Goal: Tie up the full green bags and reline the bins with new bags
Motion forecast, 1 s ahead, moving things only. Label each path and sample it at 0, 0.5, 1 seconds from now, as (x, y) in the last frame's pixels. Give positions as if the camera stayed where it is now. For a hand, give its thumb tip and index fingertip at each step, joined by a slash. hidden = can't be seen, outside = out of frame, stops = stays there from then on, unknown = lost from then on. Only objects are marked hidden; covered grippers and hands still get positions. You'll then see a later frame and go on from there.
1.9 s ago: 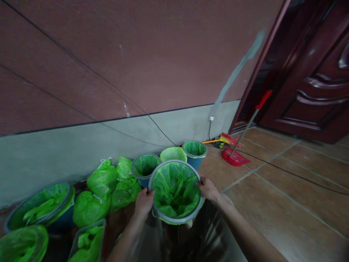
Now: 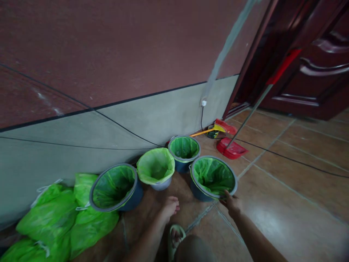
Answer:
left hand: (179, 204)/(179, 201) (147, 212)/(146, 212) outside
right hand: (225, 190)/(226, 194) (197, 206)/(199, 208) (108, 236)/(107, 235)

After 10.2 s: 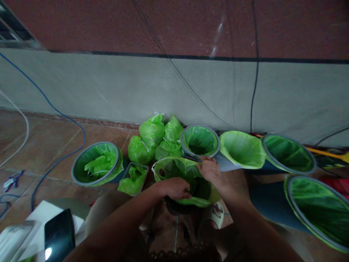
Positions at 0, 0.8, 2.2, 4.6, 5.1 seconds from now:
left hand: (191, 199)/(189, 197) (181, 167)/(184, 164) (179, 162)/(176, 159) (168, 170)/(164, 174) (175, 171)/(168, 173)
right hand: (199, 165)/(201, 161) (207, 172)/(201, 171) (210, 163)/(206, 163) (211, 176)/(213, 181) (215, 178)/(217, 185)

